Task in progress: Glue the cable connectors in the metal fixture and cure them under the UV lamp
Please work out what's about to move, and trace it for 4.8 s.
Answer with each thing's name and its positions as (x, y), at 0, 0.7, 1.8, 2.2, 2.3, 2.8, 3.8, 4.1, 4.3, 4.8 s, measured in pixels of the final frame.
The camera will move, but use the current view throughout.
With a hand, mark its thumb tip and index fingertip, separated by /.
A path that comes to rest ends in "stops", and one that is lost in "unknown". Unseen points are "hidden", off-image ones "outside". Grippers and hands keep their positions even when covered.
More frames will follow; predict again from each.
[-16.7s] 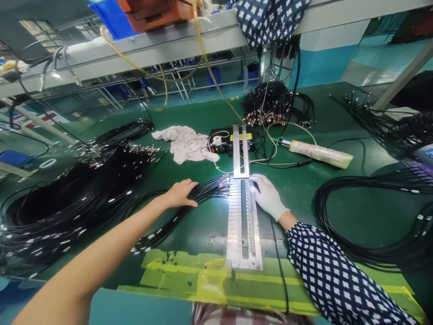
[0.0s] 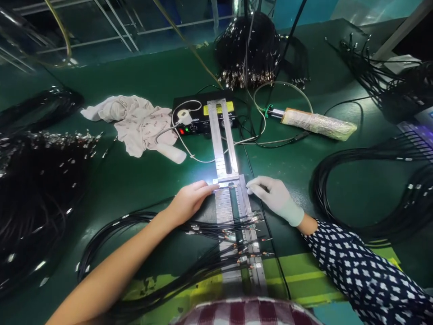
bundle of black cables with metal connectors: (118, 226) (126, 221) (104, 241) (94, 249) (101, 241) (103, 241) (113, 233) (115, 232) (116, 232) (123, 221)
left hand: (208, 192)/(218, 188) (207, 194)/(219, 190) (208, 225)/(211, 215) (191, 225)/(195, 224) (192, 219)/(197, 217) (224, 221)/(226, 217) (198, 208)/(199, 204) (215, 210)/(218, 204) (214, 201)/(219, 199) (208, 198)/(221, 195)
right hand: (252, 185)/(248, 191) (250, 186)/(248, 192) (251, 185)/(246, 189) (253, 203)/(249, 205) (253, 205)/(248, 208) (256, 197)/(249, 198) (246, 205)/(248, 208) (248, 203)/(245, 199) (252, 199)/(246, 195) (252, 197)/(246, 197)

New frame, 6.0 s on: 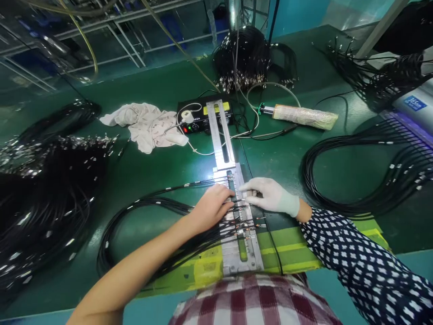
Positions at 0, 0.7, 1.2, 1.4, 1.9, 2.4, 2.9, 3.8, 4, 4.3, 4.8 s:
bundle of black cables with metal connectors: (130, 209) (126, 210) (127, 208) (127, 208) (134, 200) (144, 193) (143, 194) (124, 212) (124, 213) (125, 211) (131, 205)
left hand: (231, 202)/(233, 198) (202, 195)/(203, 194) (179, 209)/(183, 203) (187, 207)/(190, 201) (209, 191)/(215, 187) (209, 191)/(220, 184) (210, 191)/(217, 185) (195, 216)/(199, 216) (194, 214)/(197, 217) (200, 214)/(202, 214) (212, 192)/(220, 190)
right hand: (245, 198)/(239, 190) (246, 194)/(248, 200) (247, 184)/(249, 191) (247, 184)/(250, 191) (247, 183)/(249, 191) (246, 183)/(248, 190) (246, 182)/(248, 188) (242, 207)/(241, 204) (243, 209)/(242, 209) (244, 214)/(243, 219) (245, 186)/(246, 195)

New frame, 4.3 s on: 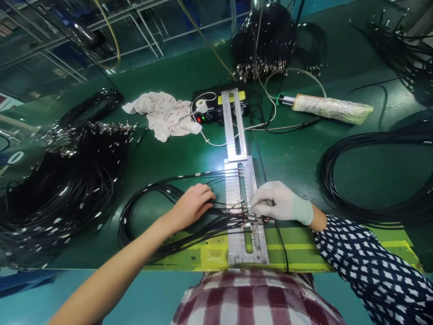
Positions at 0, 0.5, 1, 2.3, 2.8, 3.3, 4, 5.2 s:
bundle of black cables with metal connectors: (142, 193) (147, 188) (147, 186) (143, 193) (149, 187) (141, 194) (140, 195) (157, 180)
left hand: (210, 203)/(212, 204) (222, 183)/(231, 181) (222, 184)/(232, 180) (219, 189)/(227, 186) (218, 186)/(231, 184) (220, 197)/(228, 188) (219, 194)/(225, 192) (231, 212)/(232, 187)
right hand: (253, 207)/(252, 212) (256, 179)/(257, 189) (256, 180)/(254, 186) (259, 186)/(254, 188) (258, 186)/(254, 188) (258, 187)/(253, 189) (248, 213)/(244, 214) (260, 184)/(254, 188)

